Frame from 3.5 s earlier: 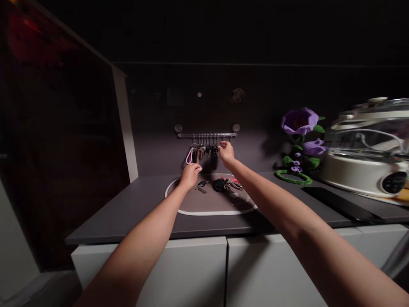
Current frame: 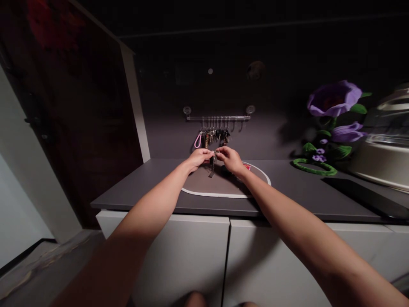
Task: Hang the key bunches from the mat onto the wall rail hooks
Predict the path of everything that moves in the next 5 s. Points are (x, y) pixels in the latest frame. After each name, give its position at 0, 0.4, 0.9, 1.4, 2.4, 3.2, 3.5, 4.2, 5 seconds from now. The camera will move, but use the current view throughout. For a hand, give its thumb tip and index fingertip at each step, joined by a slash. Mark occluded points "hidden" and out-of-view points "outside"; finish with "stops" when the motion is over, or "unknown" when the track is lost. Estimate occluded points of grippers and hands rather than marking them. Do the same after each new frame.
small key bunch with black fob: (212, 164) (212, 163) (210, 163) (215, 161) (232, 132) (230, 136) stops
left hand: (216, 153)/(214, 155) (214, 151)/(212, 152) (212, 149)/(211, 150) (215, 148)/(214, 148) (217, 156)/(218, 159) (217, 157)/(218, 160) (217, 158)/(218, 161) (224, 163)/(223, 161) (231, 167)/(225, 169)
right hand: (217, 153)/(215, 151) (218, 155)/(216, 151) (214, 156)/(215, 153) (217, 149)/(218, 150) (233, 123)/(236, 127) (232, 129)/(233, 131) (232, 130)/(232, 132) (238, 147)/(237, 144) (238, 162)/(234, 159)

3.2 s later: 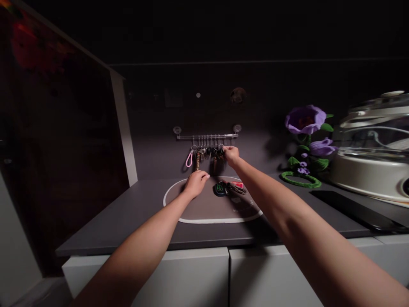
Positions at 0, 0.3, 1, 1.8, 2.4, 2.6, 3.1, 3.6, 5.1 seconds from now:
large key bunch with green and black fob: (224, 188) (224, 188) (224, 188) (223, 190) (220, 186) (219, 185) (219, 181) (221, 179) (229, 155)
left hand: (209, 176)/(210, 179) (209, 176)/(210, 180) (216, 181)/(215, 179) (223, 186)/(218, 187) (221, 182)/(219, 178) (219, 178)/(218, 173) (217, 172)/(217, 168) (220, 173)/(217, 167) (220, 173)/(221, 179)
right hand: (222, 146)/(222, 149) (222, 147)/(222, 149) (228, 164)/(227, 162) (230, 180)/(225, 177) (229, 179)/(225, 177) (228, 178)/(224, 175) (225, 172)/(223, 174) (229, 169)/(227, 171) (234, 140)/(231, 144)

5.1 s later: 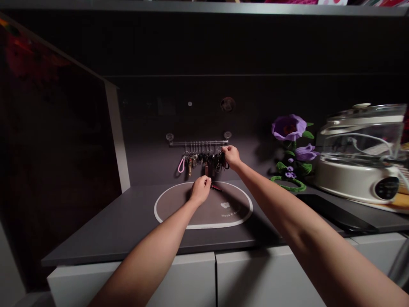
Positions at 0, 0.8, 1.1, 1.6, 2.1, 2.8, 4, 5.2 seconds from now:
small key bunch with red tag: (216, 188) (216, 188) (216, 188) (216, 188) (213, 187) (211, 188) (208, 183) (207, 185)
left hand: (210, 178)/(211, 185) (208, 178)/(209, 184) (207, 179)/(208, 183) (206, 180)/(208, 184) (206, 183)/(207, 184) (206, 187)/(208, 187) (205, 180)/(207, 180) (204, 175)/(206, 177)
right hand: (223, 146)/(221, 150) (220, 150)/(219, 153) (219, 151)/(218, 153) (222, 154)/(222, 152) (214, 184)/(214, 183) (214, 186)/(213, 186) (212, 176)/(210, 178) (207, 180)/(208, 180)

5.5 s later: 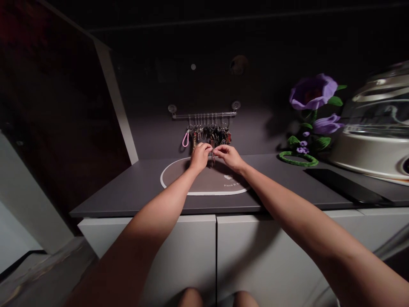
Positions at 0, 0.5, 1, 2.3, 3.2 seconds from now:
small key bunch with red tag: (213, 156) (223, 144) (238, 131) (232, 135) (231, 135)
left hand: (210, 148)/(213, 150) (210, 149)/(212, 151) (212, 152)/(214, 156) (213, 154)/(212, 150) (200, 187)/(183, 151)
right hand: (213, 152)/(214, 152) (224, 141)/(224, 142) (237, 123)/(239, 123) (233, 135)/(234, 135) (225, 181)/(239, 146)

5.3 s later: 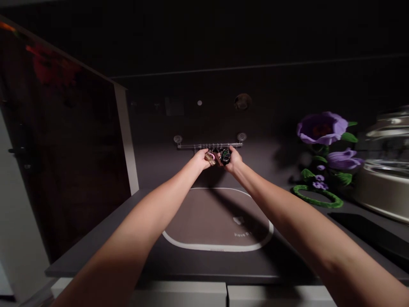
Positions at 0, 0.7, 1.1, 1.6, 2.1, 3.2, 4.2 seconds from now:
key bunch with pink loop strap: (212, 156) (208, 155) (199, 199) (183, 205) hidden (164, 216) (165, 215)
key bunch with tan braided strap: (208, 159) (204, 158) (192, 201) (174, 217) (169, 222) stops
large key bunch with green and black fob: (226, 156) (221, 156) (221, 203) (233, 208) (230, 213) stops
key bunch with brown leather fob: (218, 159) (214, 161) (208, 208) (211, 213) hidden hidden hidden
bunch of silver keys: hidden hidden (203, 196) (196, 216) stops
left hand: (208, 150)/(215, 149) (205, 146)/(210, 146) (199, 188)/(200, 188) (190, 205)/(188, 192) (182, 175)/(173, 202) (186, 182)/(183, 185) (177, 203)/(179, 203)

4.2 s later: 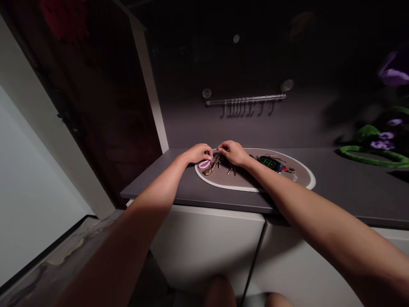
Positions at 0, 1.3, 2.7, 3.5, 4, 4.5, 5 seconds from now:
key bunch with pink loop strap: (205, 164) (211, 152) (217, 144) (220, 119) (220, 125) stops
left hand: (211, 158)/(212, 158) (208, 137)/(207, 138) (214, 134)/(214, 136) (212, 140)/(214, 144) (211, 140)/(214, 144) (212, 140)/(214, 145) (218, 146)/(221, 147)
right hand: (219, 149)/(217, 151) (217, 150)/(216, 150) (225, 131)/(223, 133) (230, 108)/(227, 109) (228, 114)/(226, 115) (227, 120)/(227, 116) (229, 132)/(229, 127)

